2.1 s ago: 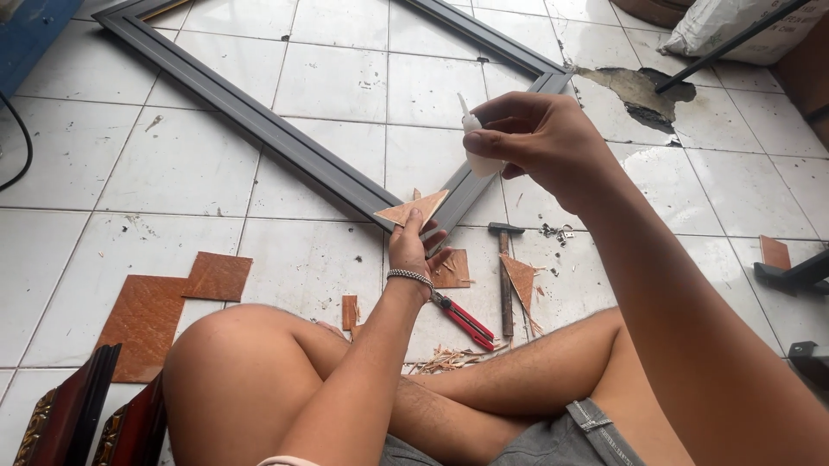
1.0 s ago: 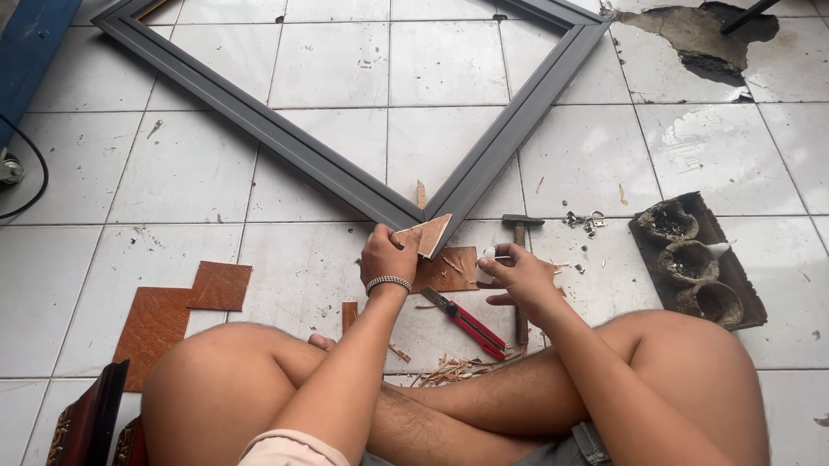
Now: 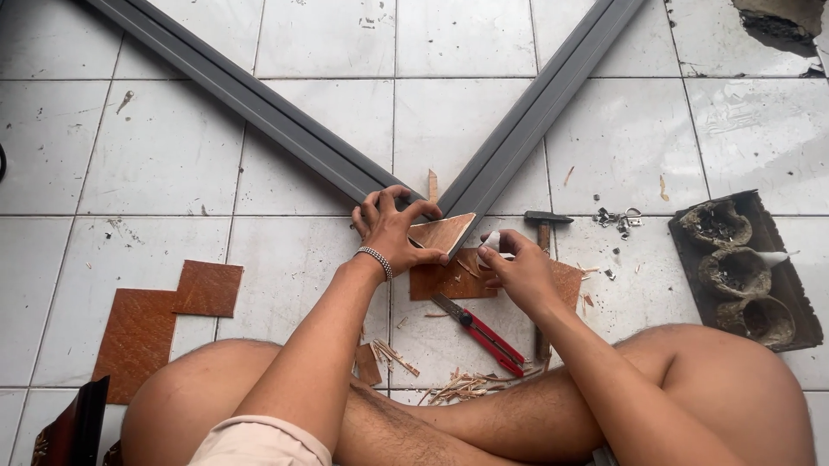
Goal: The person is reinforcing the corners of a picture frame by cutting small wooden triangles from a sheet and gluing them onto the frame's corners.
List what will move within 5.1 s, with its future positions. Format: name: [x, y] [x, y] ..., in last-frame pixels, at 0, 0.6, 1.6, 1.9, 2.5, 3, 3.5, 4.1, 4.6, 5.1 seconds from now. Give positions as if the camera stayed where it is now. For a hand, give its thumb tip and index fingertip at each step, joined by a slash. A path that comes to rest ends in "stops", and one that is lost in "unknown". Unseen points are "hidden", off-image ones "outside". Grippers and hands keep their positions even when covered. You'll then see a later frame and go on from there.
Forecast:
small white glue bottle: [490, 247] [493, 240] [492, 247] [493, 246] [490, 245] [483, 255] [476, 267] [485, 259] [428, 267] [414, 257]
left hand: [449, 259]/[437, 217] [446, 254]/[437, 217] [439, 241]/[459, 221] [439, 241]/[460, 218] [440, 242]/[460, 220] [441, 244]/[462, 222] [440, 244]/[462, 223] [433, 237]/[443, 237] [421, 228]/[398, 181] [420, 232]/[392, 171]
right hand: [480, 251]/[484, 239] [484, 242]/[483, 239] [485, 253]/[493, 252] [482, 248]/[491, 250] [479, 245]/[489, 267] [470, 257]/[485, 283] [463, 263]/[474, 290] [477, 264]/[473, 278] [418, 271]/[433, 274] [406, 263]/[424, 265]

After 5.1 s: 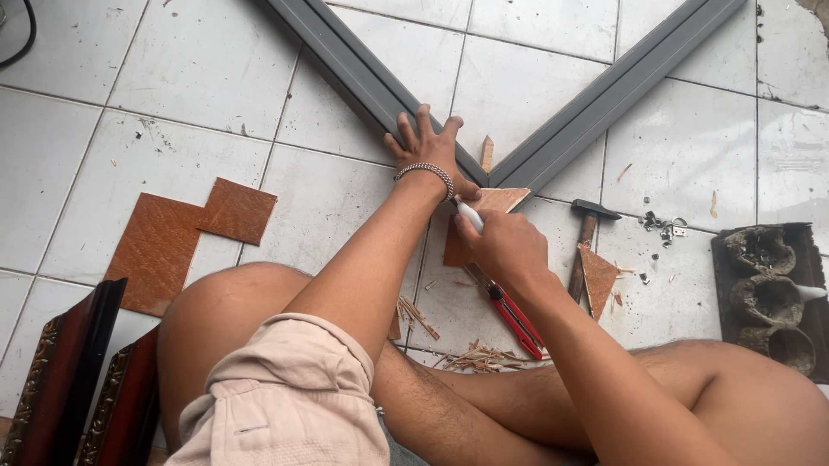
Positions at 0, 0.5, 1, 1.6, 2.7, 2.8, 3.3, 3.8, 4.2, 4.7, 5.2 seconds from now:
triangular plywood piece: [499, 201] [497, 201] [496, 203] [504, 194] [508, 217] stops
small white glue bottle: [470, 217] [474, 220] [491, 235] [465, 206] [588, 252] [580, 254] [601, 257] hidden hidden hidden hidden
small white glue bottle: [810, 294] [810, 294] [810, 294] [810, 294] [810, 294] [810, 294] [810, 294] [827, 297] outside outside [581, 271]
left hand: [475, 194]/[457, 125] [474, 196]/[455, 125] [474, 195]/[455, 124] [470, 192]/[454, 125] [501, 303]/[506, 264] [469, 295]/[474, 265] [481, 284]/[481, 259] [493, 278]/[489, 258] [506, 285]/[506, 265] [506, 280]/[504, 261] [526, 297]/[569, 251]
right hand: [463, 222]/[476, 228] [470, 224]/[478, 228] [483, 238]/[497, 240] [457, 208]/[471, 208] [607, 244]/[580, 240] [596, 246]/[582, 241] [591, 259]/[596, 246] outside outside outside [618, 240]/[605, 216]

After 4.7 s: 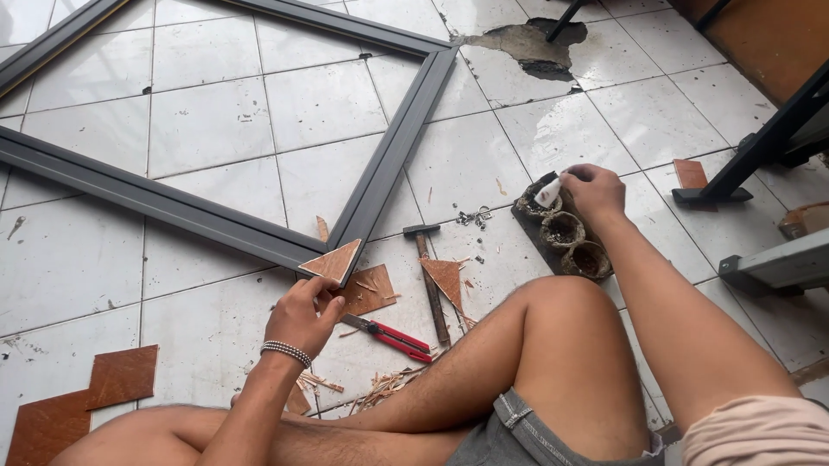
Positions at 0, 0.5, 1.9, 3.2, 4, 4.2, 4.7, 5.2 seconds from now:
triangular plywood piece: [333, 263] [333, 263] [333, 263] [307, 256] [313, 256] [308, 260] stops
small white glue bottle: [549, 193] [350, 262] [335, 234] [339, 228] [350, 266] [349, 248] [327, 238] [324, 239]
left hand: [339, 303]/[335, 291] [329, 303]/[340, 257] [334, 288]/[319, 248] [349, 301]/[320, 267] [284, 293]/[282, 252] [296, 302]/[305, 262] stops
right hand: [564, 179]/[569, 175] [342, 234]/[345, 224] [318, 237]/[335, 226] [329, 234]/[325, 220] [339, 278]/[343, 263] [340, 254]/[337, 240] [324, 238]/[311, 230] [327, 233]/[313, 230]

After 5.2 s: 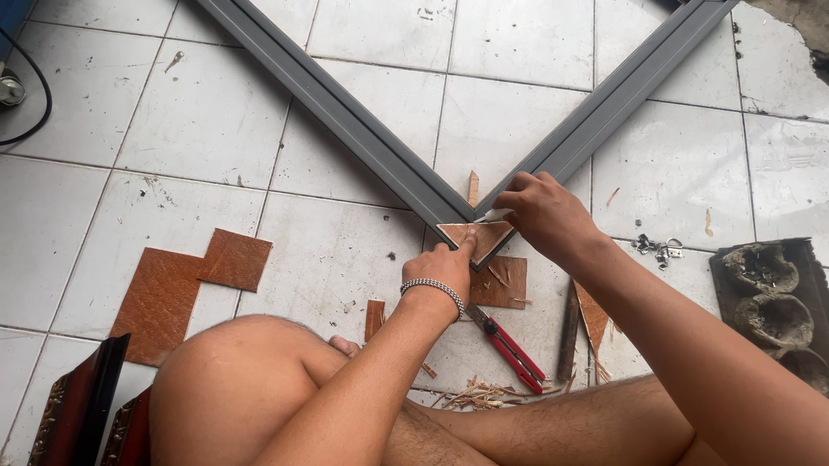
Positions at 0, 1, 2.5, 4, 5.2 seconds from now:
triangular plywood piece: [478, 238] [477, 239] [476, 238] [476, 238] [463, 222]
small white glue bottle: [496, 215] [501, 215] hidden [675, 309] [675, 309]
rectangular brown plywood piece: [497, 282] [497, 282] [497, 282] [497, 282] [508, 305]
left hand: [449, 277]/[468, 233] [448, 276]/[468, 234] [463, 284]/[462, 262] [449, 241]/[434, 246] [470, 220]/[424, 219]
right hand: [511, 216]/[495, 205] [513, 217]/[501, 208] [663, 304]/[672, 279] [533, 268]/[504, 295] [455, 265]/[457, 248]

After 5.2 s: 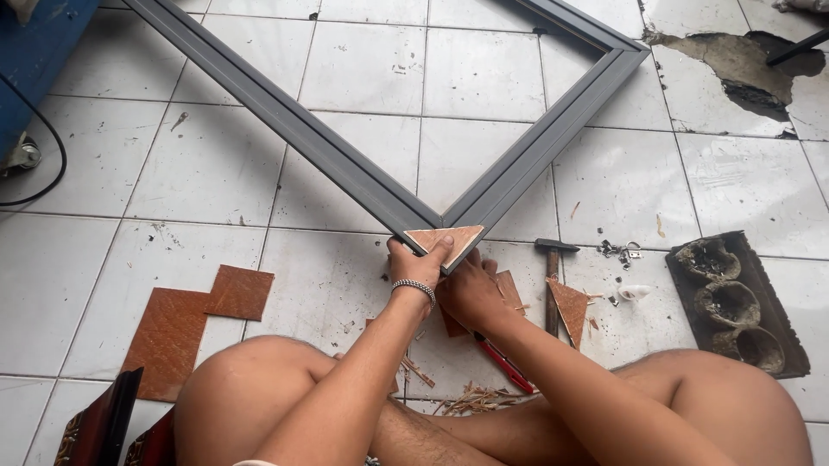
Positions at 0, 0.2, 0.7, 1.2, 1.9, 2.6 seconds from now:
triangular plywood piece: [446, 242] [445, 242] [441, 245] [410, 224] [311, 252] [171, 170]
gray picture frame: [557, 133] [555, 132] [575, 121] [581, 130] [521, 169] [406, 169]
left hand: [451, 238]/[409, 242] [445, 239]/[408, 237] [441, 240]/[404, 236] [338, 243]/[373, 219] [406, 220]/[397, 226] [363, 173]/[363, 175]
right hand: [442, 281]/[442, 266] [512, 227]/[512, 215] [529, 169]/[532, 170] [529, 160]/[530, 162] [564, 141]/[570, 145] [483, 160]/[489, 170]

